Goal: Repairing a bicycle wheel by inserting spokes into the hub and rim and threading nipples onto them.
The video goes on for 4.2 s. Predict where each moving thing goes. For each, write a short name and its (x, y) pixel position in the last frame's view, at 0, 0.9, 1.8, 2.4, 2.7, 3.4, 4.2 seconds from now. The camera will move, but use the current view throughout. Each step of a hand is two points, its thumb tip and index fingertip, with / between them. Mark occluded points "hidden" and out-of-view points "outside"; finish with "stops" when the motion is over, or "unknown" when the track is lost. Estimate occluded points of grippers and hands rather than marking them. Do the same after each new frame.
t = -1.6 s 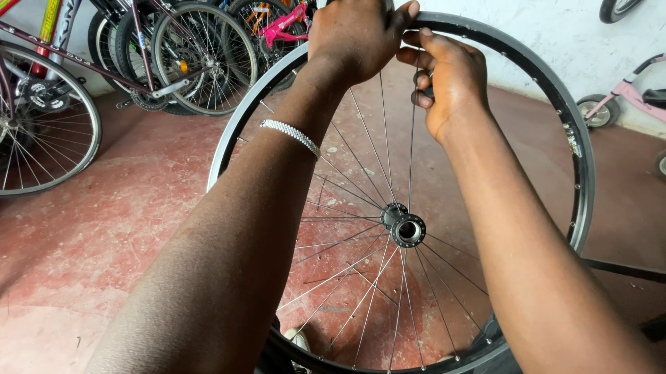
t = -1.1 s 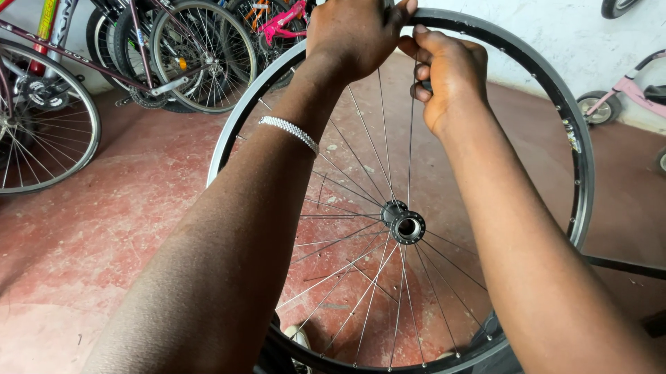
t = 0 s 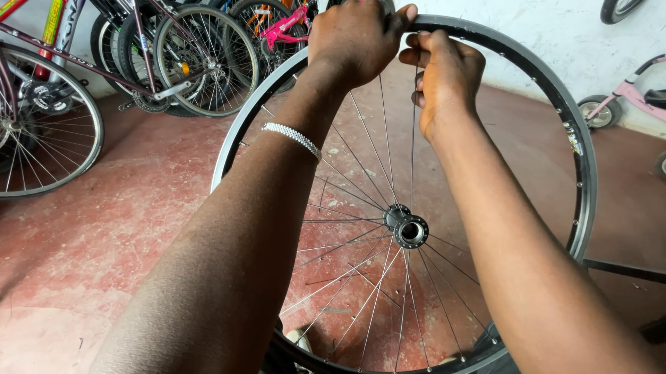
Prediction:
dark spoke: (413, 137) (412, 137) (412, 178) (415, 168) hidden hidden hidden
left hand: (415, 6)/(386, 28) (412, 7)/(380, 30) (413, 9)/(378, 26) (420, 30)/(375, 40) (415, 33)/(374, 40) (411, 232)/(442, 218) (532, 192)/(550, 172)
right hand: (427, 40)/(410, 43) (420, 38)/(410, 45) (421, 53)/(410, 54) (411, 143)/(403, 145) (385, 176)/(382, 188) (382, 189)/(375, 186) (378, 186)/(373, 195)

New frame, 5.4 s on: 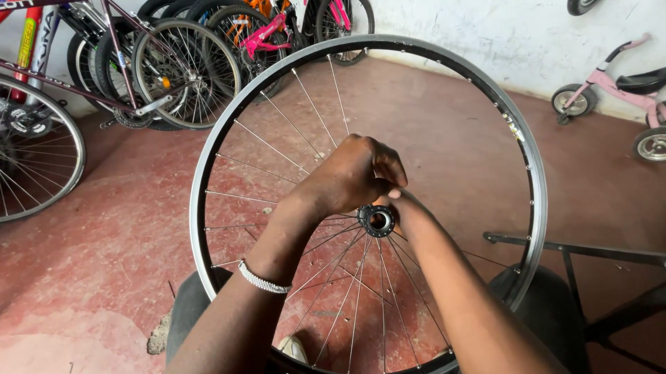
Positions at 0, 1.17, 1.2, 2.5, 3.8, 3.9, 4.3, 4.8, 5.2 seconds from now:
left hand: (396, 187)/(407, 182) (373, 39)/(371, 25) (373, 38)/(371, 24) (345, 23)/(366, 22) (341, 22)/(337, 55) (362, 2)/(342, 51) (364, 26)/(339, 58) (360, 27)/(335, 59) (359, 24)/(333, 60)
right hand: (352, 193)/(356, 205) (352, 188)/(354, 202) (351, 193)/(354, 204) (352, 188)/(352, 205) (355, 189)/(354, 206) (356, 189)/(355, 205) (361, 192)/(363, 198) (362, 200)/(361, 188) (367, 204)/(359, 188)

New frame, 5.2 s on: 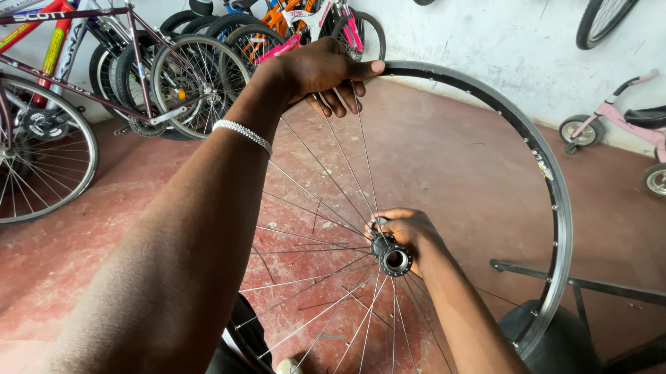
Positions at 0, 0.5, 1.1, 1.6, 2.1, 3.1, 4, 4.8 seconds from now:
round black spoke wrench: (379, 224) (373, 222) (373, 216) (377, 207) (368, 114) (372, 112) (362, 101) (370, 106)
left hand: (386, 64)/(358, 94) (385, 68)/(358, 95) (387, 92)/(366, 106) (387, 89)/(361, 110) (393, 69)/(366, 91) (380, 101)/(355, 82) (384, 74)/(357, 85) (380, 94)/(350, 80)
right hand: (380, 233)/(372, 216) (373, 227)/(378, 212) (372, 214)/(374, 204) (373, 208)/(374, 192) (374, 100)/(380, 89) (376, 121)/(374, 111) (380, 94)/(362, 111) (372, 106)/(362, 118)

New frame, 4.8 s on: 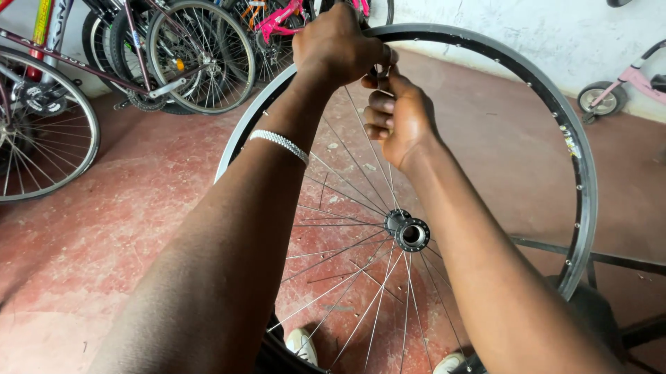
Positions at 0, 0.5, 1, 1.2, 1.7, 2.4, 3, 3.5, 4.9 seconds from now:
bicycle wheel: (405, 211) (406, 211) (405, 212) (406, 210) (405, 212) (409, 212) (407, 210) (413, 207) (417, 207)
left hand: (391, 56)/(357, 41) (399, 39)/(362, 37) (386, 45)/(362, 43) (394, 49)/(357, 40) (391, 53)/(351, 38) (386, 50)/(353, 43) (387, 51)/(349, 32) (389, 44)/(362, 49) (375, 44)/(353, 46)
right hand: (382, 70)/(370, 84) (374, 64)/(379, 80) (371, 83)/(378, 82) (368, 85)/(375, 85) (359, 74)/(387, 71) (373, 87)/(383, 83) (356, 81)/(378, 70) (373, 69)/(365, 78) (369, 76)/(361, 81)

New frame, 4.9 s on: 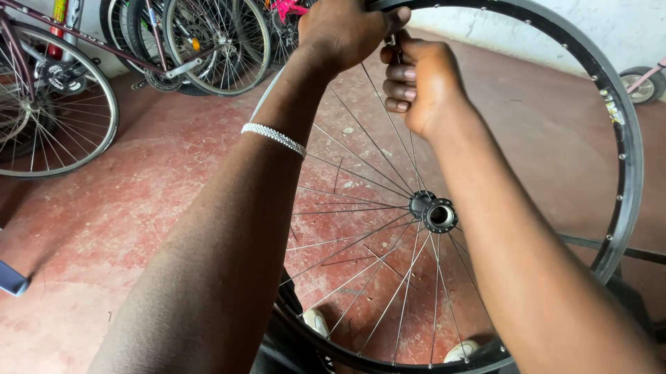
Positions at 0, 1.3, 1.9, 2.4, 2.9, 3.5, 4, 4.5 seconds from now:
bicycle wheel: (440, 191) (429, 191) stops
round black spoke wrench: (395, 45) (445, 27) (433, 21) (434, 28) (439, 22) (440, 21) (433, 29) (427, 39)
left hand: (404, 14)/(378, 18) (456, 7)/outside outside/(419, 6) outside/(429, 3) outside/(427, 2) outside/(432, 5) outside/(431, 4) outside/(433, 2)
right hand: (395, 50)/(387, 55) (420, 31)/(447, 31) (441, 20)/(433, 26) (456, 11)/(428, 33) outside/(431, 18) (438, 26)/(429, 21) (423, 15)/(421, 11) (427, 18)/(437, 32)

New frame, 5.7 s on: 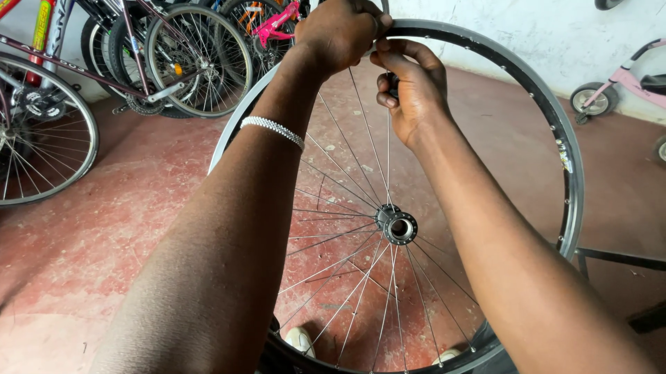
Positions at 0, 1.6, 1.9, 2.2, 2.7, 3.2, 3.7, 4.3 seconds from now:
silver spoke: (388, 131) (388, 140) (388, 144) (393, 133) (388, 146) (387, 166) (407, 131) (420, 133)
right hand: (379, 47)/(385, 46) (378, 45)/(377, 52) (382, 44)/(377, 44) (378, 54)/(384, 49) (378, 42)/(376, 44) (381, 52)/(376, 41) (409, 50)/(397, 49) (419, 116)/(411, 131)

